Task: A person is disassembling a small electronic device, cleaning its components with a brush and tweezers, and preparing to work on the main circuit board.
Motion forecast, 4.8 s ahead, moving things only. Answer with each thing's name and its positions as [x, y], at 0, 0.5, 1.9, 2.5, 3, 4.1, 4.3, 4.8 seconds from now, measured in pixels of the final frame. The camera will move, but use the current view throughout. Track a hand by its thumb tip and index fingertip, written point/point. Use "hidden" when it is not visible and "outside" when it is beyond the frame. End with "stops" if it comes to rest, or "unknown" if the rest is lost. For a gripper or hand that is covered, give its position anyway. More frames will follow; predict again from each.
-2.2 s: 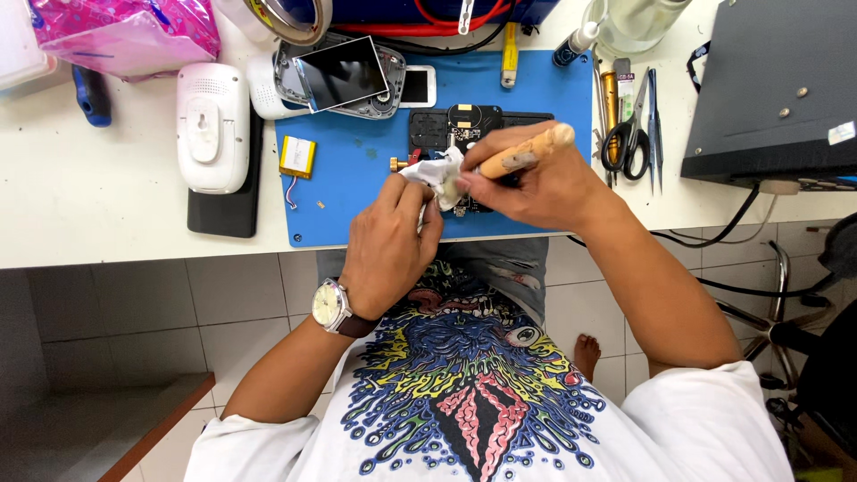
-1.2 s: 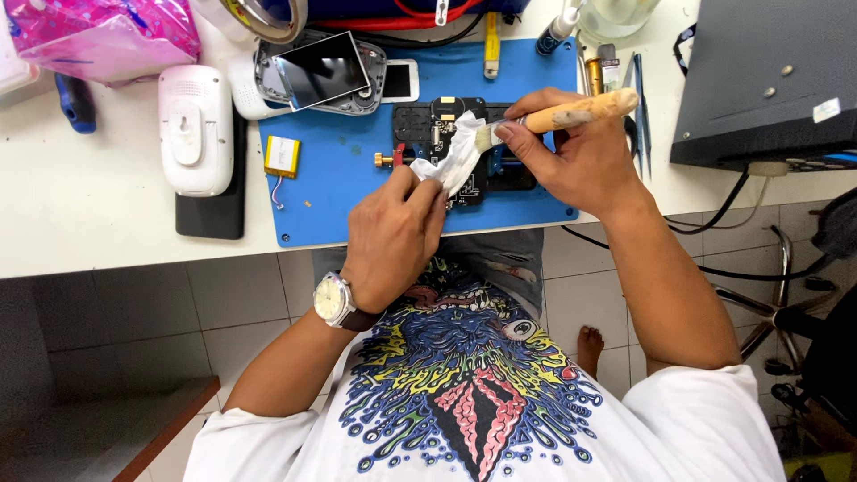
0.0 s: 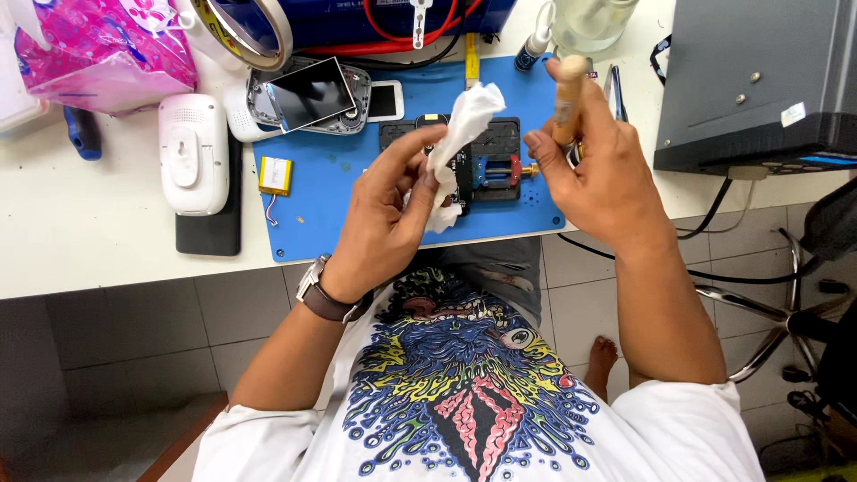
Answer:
wooden-handled brush: [566, 114] [550, 123] [529, 149] stops
white tissue: [459, 141] [484, 169] [486, 182] [462, 154] [450, 152] [439, 169] [424, 203] [428, 202]
left hand: [436, 174]/[446, 135] [471, 195]/[483, 163] [459, 179]/[469, 162] [412, 198]/[396, 150] [427, 217]/[397, 156] [428, 214]/[400, 157] stops
right hand: [530, 133]/[549, 63] [550, 142]/[562, 115] [478, 199]/[491, 175] [471, 154]/[471, 152] [462, 149]/[467, 158] [449, 169]/[447, 174] [428, 202]/[426, 205] [431, 203]/[433, 205]

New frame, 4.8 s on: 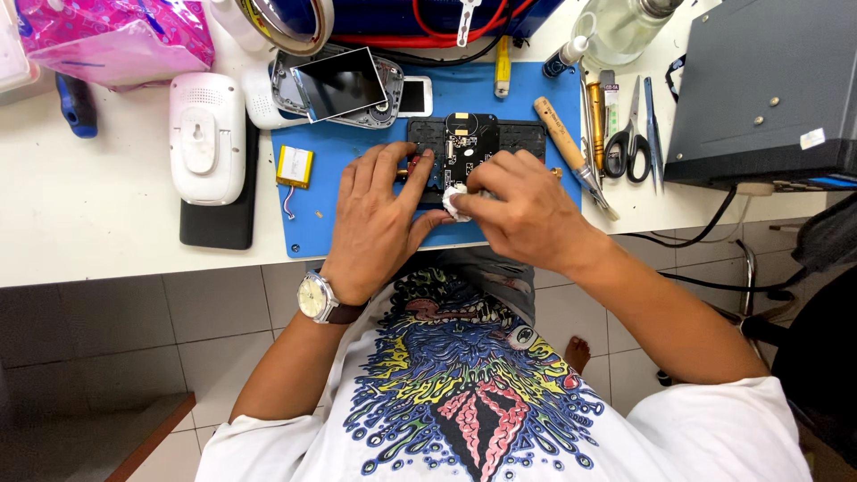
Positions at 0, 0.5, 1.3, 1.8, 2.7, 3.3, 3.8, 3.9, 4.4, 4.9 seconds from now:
white tissue: [454, 201] [454, 201] [461, 206] [480, 207] [454, 200] [478, 170] [487, 136] [486, 137] [526, 134] [585, 121]
left hand: [452, 213]/[431, 154] [451, 212]/[430, 153] [448, 216]/[430, 155] [452, 214]/[431, 155] [449, 214]/[428, 156] [452, 214]/[431, 155] [444, 211]/[421, 151] [443, 211]/[420, 153] [406, 188]/[412, 155] [382, 184]/[409, 151]
right hand: [457, 202]/[458, 204] [460, 201]/[458, 205] [464, 202]/[461, 209] [483, 205]/[483, 211] [457, 198]/[457, 202] [479, 170]/[481, 172] [491, 136]/[495, 139] [491, 137]/[493, 143] [535, 134]/[530, 130] [562, 154]/[565, 141]

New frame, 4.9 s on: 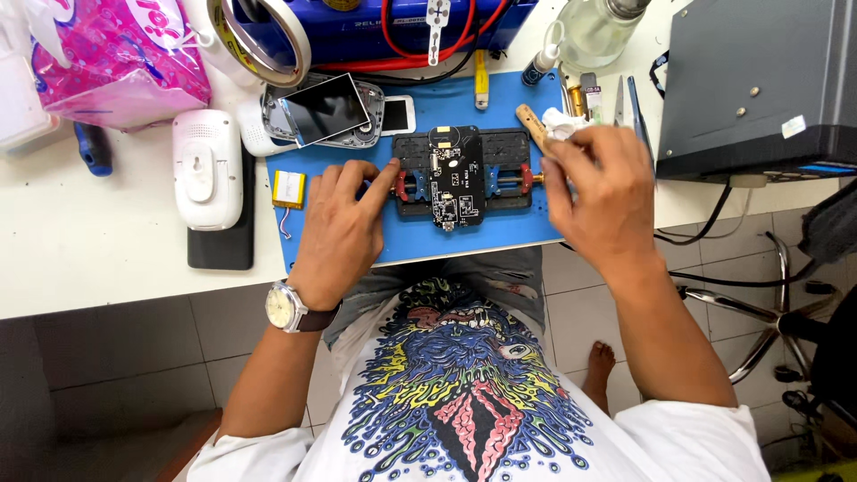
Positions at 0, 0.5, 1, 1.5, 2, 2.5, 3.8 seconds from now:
black circuit board: [457, 177] [457, 177] [457, 177] [457, 177] [457, 177] [455, 177] [499, 156]
left hand: [373, 198]/[396, 165] [379, 191]/[385, 168] [390, 195]/[380, 175] [388, 207]/[382, 181] [403, 205]/[384, 184] [404, 214]/[391, 198] [424, 201]/[409, 169]
right hand: [546, 158]/[547, 145] [542, 179]/[540, 171] [545, 176]/[546, 168] [545, 191]/[541, 171] [558, 191]/[538, 158] [458, 232]/[468, 202] [574, 141]/[556, 149]

